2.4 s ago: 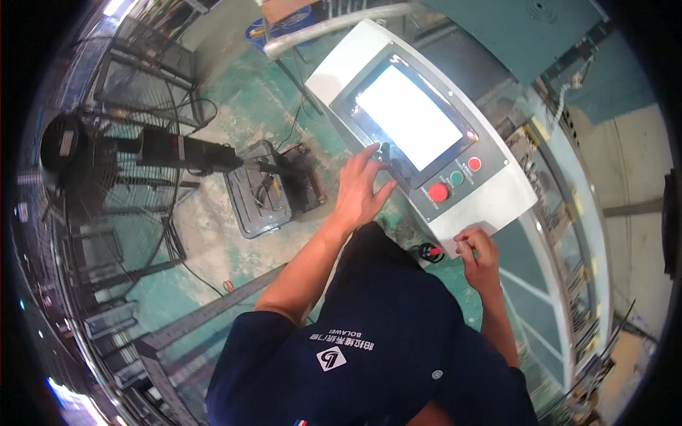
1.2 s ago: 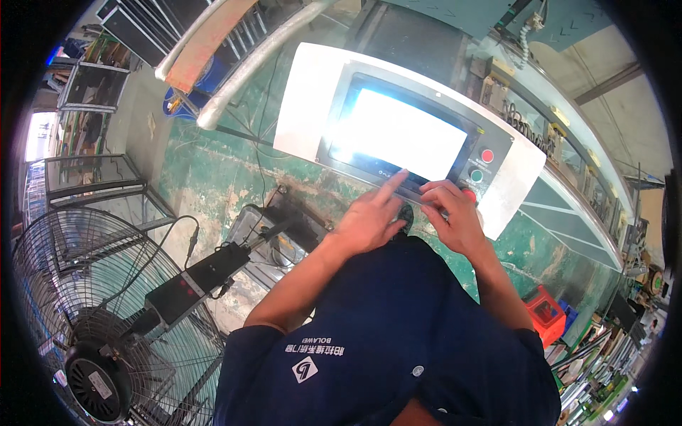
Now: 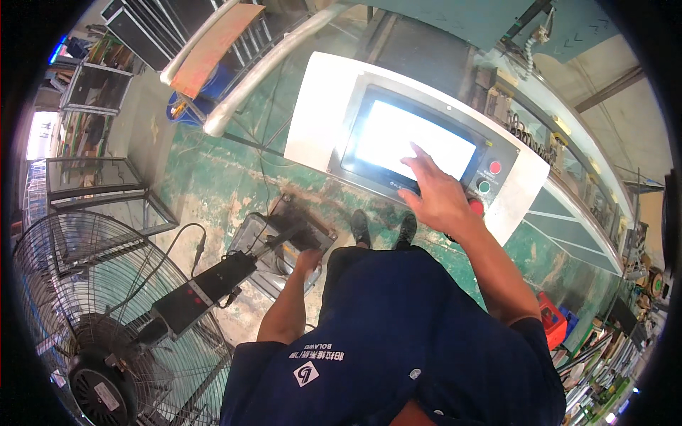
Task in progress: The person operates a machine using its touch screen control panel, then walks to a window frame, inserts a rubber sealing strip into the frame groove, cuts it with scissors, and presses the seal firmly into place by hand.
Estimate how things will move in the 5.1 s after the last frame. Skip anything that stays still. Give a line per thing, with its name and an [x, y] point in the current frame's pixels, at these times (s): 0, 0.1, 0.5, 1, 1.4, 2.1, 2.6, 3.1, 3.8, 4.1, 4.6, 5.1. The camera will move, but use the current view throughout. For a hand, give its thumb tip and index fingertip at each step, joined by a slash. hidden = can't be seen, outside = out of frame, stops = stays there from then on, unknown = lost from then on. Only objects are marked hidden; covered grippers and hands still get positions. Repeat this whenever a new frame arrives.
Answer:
left hand: [327, 257]/[321, 256] [327, 254]/[325, 260] [335, 233]/[334, 236] [330, 243]/[329, 244] [333, 239]/[333, 241] [334, 238]/[333, 239] [336, 238]/[336, 239] [329, 245]/[329, 247] [335, 242]/[334, 244] [335, 242]/[334, 245] [336, 242]/[335, 244] [342, 239]/[340, 239]
right hand: [410, 191]/[411, 164] [409, 203]/[408, 174] [404, 201]/[406, 173] [398, 209]/[399, 180] [406, 216]/[409, 186] [423, 239]/[426, 210] [406, 217]/[406, 188] [381, 194]/[380, 166] [399, 213]/[400, 183] [412, 216]/[416, 188] [400, 220]/[400, 191] [428, 228]/[425, 203]

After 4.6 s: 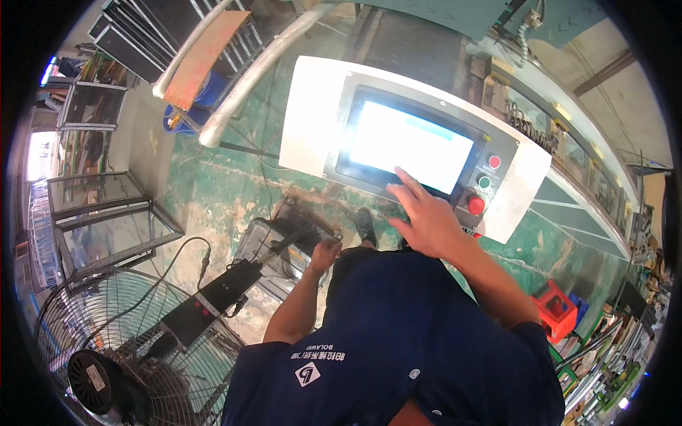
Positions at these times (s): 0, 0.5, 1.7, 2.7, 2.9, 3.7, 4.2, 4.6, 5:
left hand: [339, 244]/[339, 246] [345, 240]/[343, 240] [343, 240]/[341, 242] [346, 241]/[345, 242] [343, 244]/[341, 243] [349, 265]/[361, 257] [354, 262]/[358, 256] [356, 258]/[355, 253] [359, 263]/[357, 252]
right hand: [398, 222]/[396, 192] [428, 228]/[422, 202] [409, 209]/[413, 177] [433, 214]/[438, 184] [437, 199]/[444, 167] [413, 236]/[420, 235] [418, 235]/[416, 232] [422, 234]/[428, 233] [426, 234]/[429, 231]

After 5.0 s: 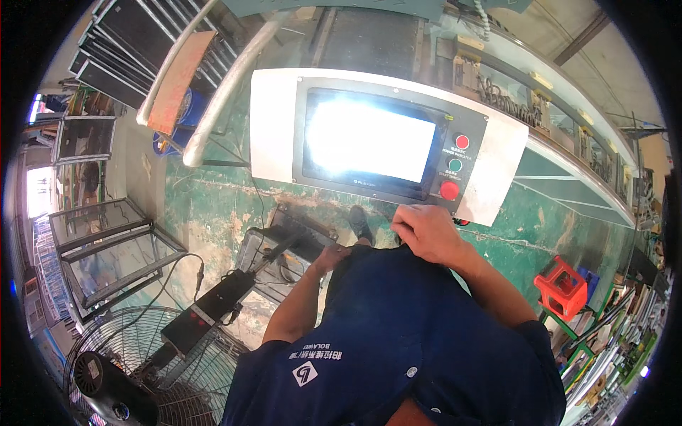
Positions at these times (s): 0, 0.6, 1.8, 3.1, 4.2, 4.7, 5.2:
right hand: [402, 226]/[405, 223] [422, 189]/[421, 162] [404, 217]/[400, 190] [383, 231]/[375, 198] [380, 209]/[373, 173] [367, 218]/[357, 184] [392, 230]/[388, 195]

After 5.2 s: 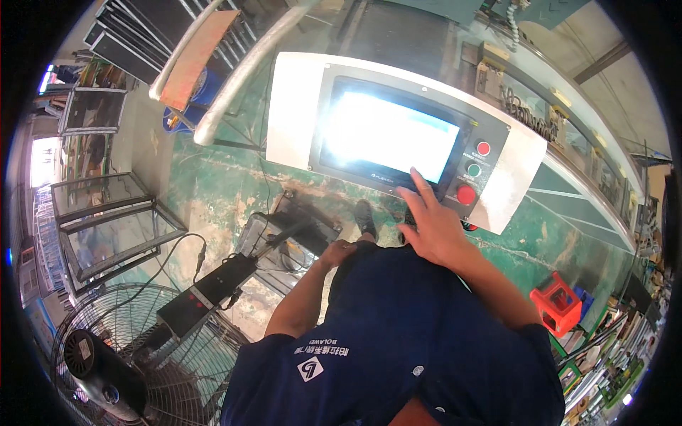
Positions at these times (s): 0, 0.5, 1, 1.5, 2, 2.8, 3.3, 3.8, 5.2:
right hand: [404, 228]/[404, 193] [420, 195]/[423, 159] [404, 226]/[402, 194] [412, 217]/[404, 197] [433, 196]/[435, 161] [436, 195]/[441, 161] [434, 193]/[440, 158] [417, 221]/[415, 188] [423, 208]/[425, 173]

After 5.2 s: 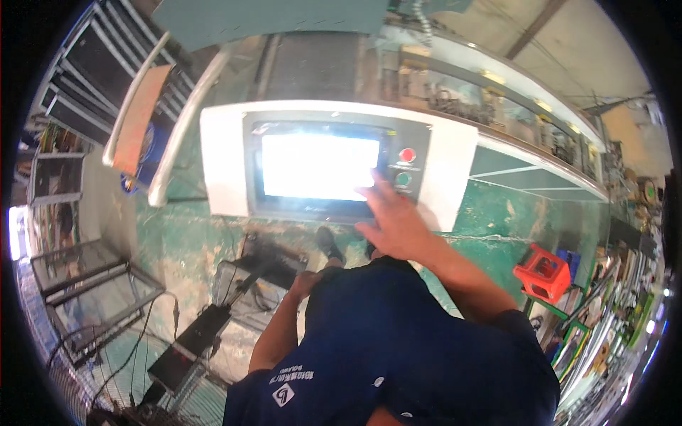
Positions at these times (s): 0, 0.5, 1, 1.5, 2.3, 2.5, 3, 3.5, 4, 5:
left hand: [319, 284]/[322, 277] [320, 283]/[324, 274] [322, 285]/[322, 273] [326, 272]/[323, 274] [320, 280]/[323, 275] [328, 282]/[331, 276] [390, 296]/[381, 295] [419, 286]/[412, 288] [456, 313]/[450, 300] outside
right hand: [367, 226]/[363, 192] [366, 230]/[363, 194] [368, 229]/[364, 194] [370, 223]/[364, 189] [471, 188]/[472, 173] [534, 144]/[537, 136] [516, 115]/[515, 102] [514, 104]/[515, 95] [521, 145]/[517, 136] [433, 368]/[430, 372]

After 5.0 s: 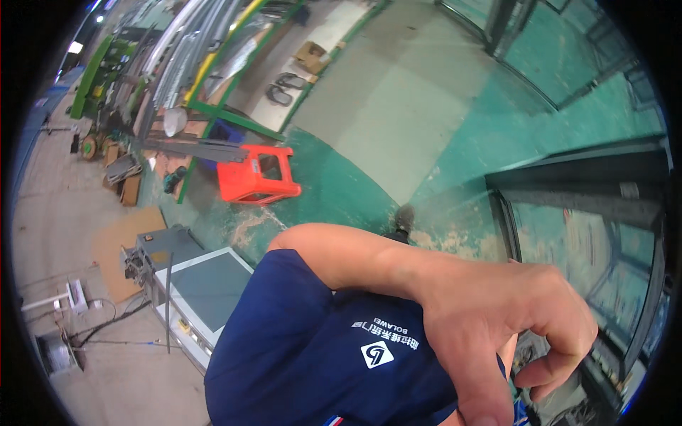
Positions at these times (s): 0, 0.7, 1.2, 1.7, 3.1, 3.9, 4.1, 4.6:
black rubber sealing strip: [593, 206] [593, 206] [593, 206] [593, 206] [596, 204] [602, 186] [608, 188] [615, 190]
left hand: outside/[524, 377] [457, 131]/[451, 122] [502, 70]/[495, 70] [606, 68]/[606, 71] [600, 88]/[596, 85] [646, 169]/[645, 169] [664, 201]/[665, 202] [661, 208]/[660, 209]
right hand: [481, 298]/[486, 286] [512, 168]/[515, 164] [532, 125]/[536, 130] [566, 115]/[568, 122] [586, 185]/[583, 192] [600, 165]/[598, 167] [604, 169]/[602, 170] [610, 157]/[607, 158]

